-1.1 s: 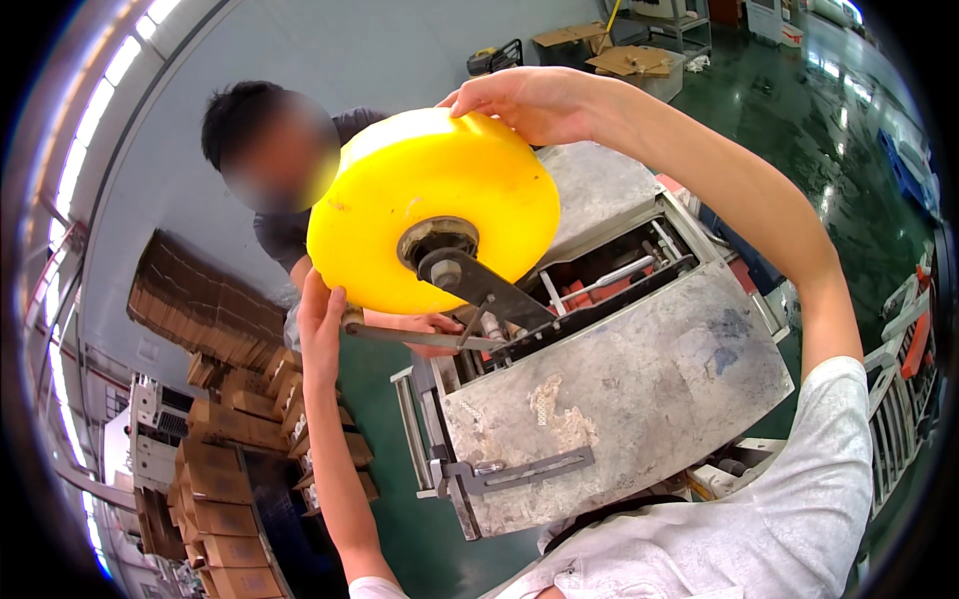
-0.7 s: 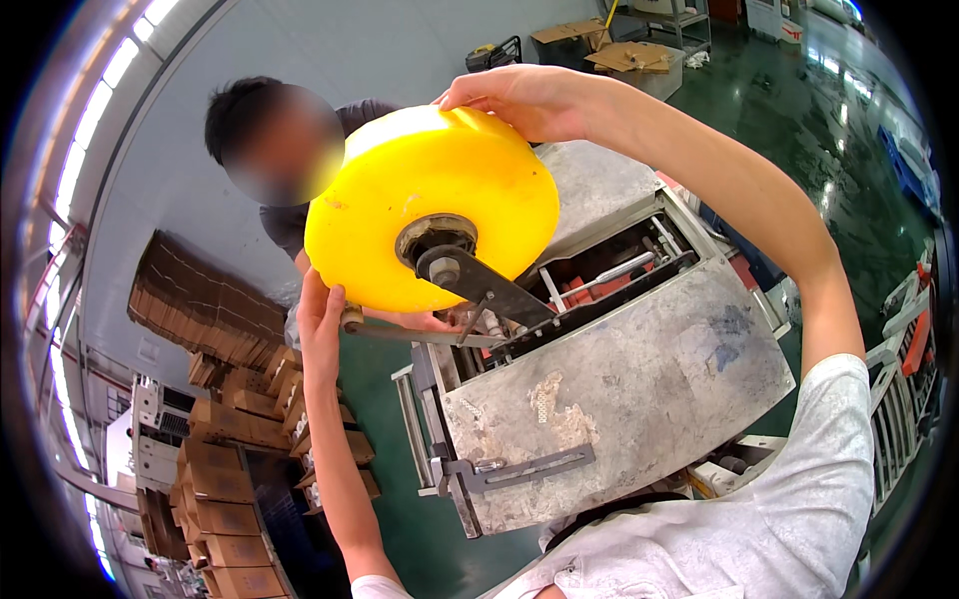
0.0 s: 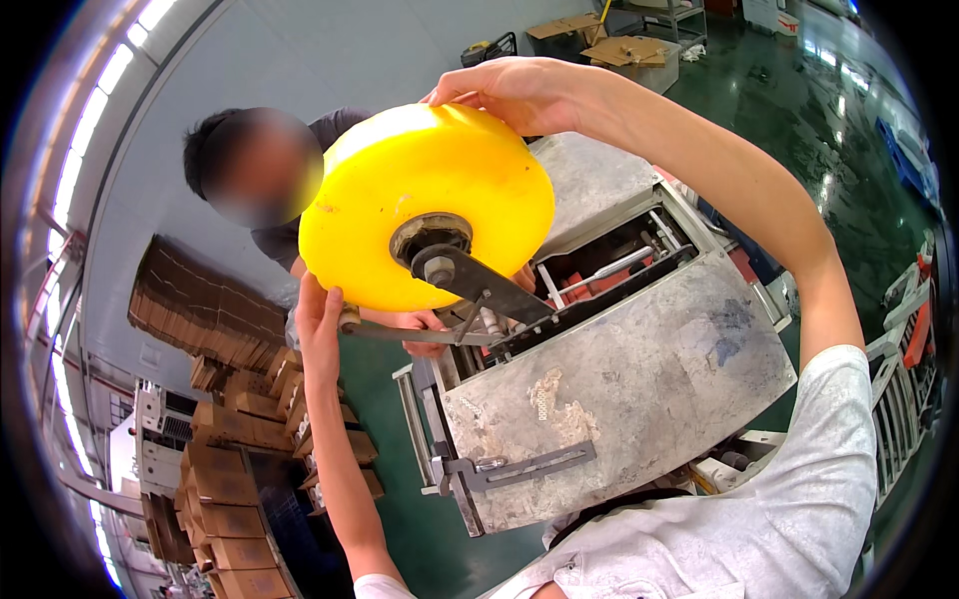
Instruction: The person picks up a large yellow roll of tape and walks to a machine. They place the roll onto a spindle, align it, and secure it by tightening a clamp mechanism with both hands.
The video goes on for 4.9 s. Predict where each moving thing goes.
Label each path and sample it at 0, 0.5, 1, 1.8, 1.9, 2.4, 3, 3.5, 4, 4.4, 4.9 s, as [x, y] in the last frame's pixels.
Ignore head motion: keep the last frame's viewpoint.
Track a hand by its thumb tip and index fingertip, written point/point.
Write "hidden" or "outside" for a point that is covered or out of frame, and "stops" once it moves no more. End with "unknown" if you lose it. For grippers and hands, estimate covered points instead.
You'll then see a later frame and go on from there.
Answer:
large yellow tape roll: [427, 208] [426, 210] [424, 209] [411, 223] [416, 217] [429, 208] [430, 205] [429, 208] [436, 200] stops
left hand: [335, 286]/[329, 259] [337, 287]/[332, 261] [336, 138]/[356, 115] [394, 113]/[404, 105] [396, 109]/[403, 102] [388, 120]/[410, 98] [365, 120]/[366, 97] [372, 132]/[378, 116] [291, 181]/[293, 169] [277, 267]/[281, 253] [329, 282]/[323, 267]
right hand: [425, 106]/[427, 118] [411, 109]/[417, 125] [450, 122]/[438, 111] [464, 199]/[471, 138] [468, 194]/[474, 133] [478, 180]/[482, 122] [462, 173]/[457, 109] [466, 169]/[459, 110] [462, 162]/[452, 110] [402, 167]/[381, 113] [349, 222]/[314, 202]

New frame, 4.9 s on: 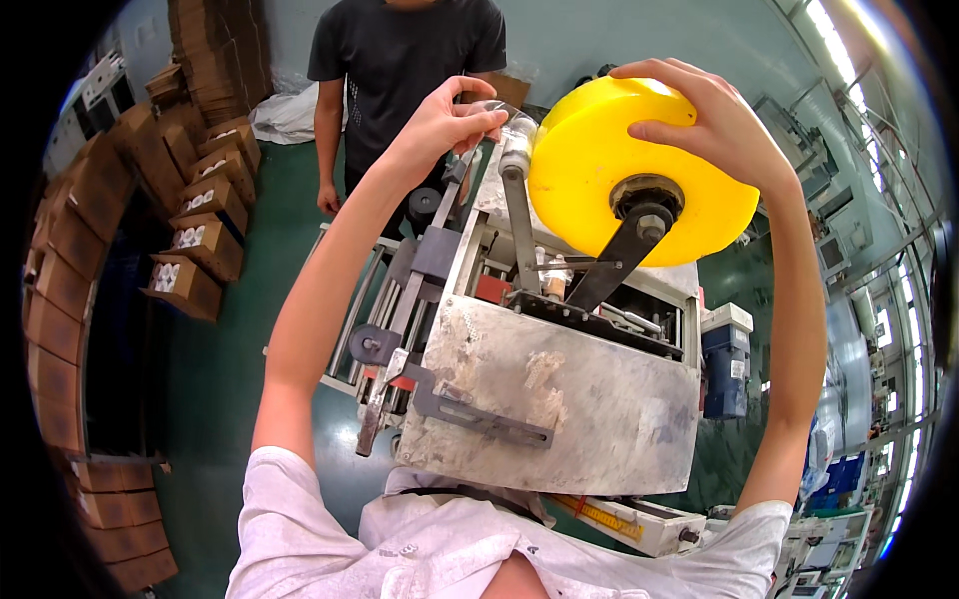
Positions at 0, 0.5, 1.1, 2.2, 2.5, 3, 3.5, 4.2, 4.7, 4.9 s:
left hand: [502, 113]/[492, 95] [477, 202]/[475, 193] [501, 224]/[509, 242] [519, 222]/[523, 252] [516, 245]/[507, 265] [514, 256]/[512, 271] [504, 258]/[508, 268] [529, 255]/[526, 271] [539, 246]/[535, 271] [534, 245]/[526, 264]
right hand: [642, 125]/[627, 76] [708, 158]/[703, 98] [732, 184]/[738, 131] [617, 286]/[620, 274] [604, 293]/[610, 276] [644, 306]/[655, 293] [542, 313]/[536, 275] [536, 305]/[539, 245] [534, 293]/[535, 243] [530, 289]/[533, 240]

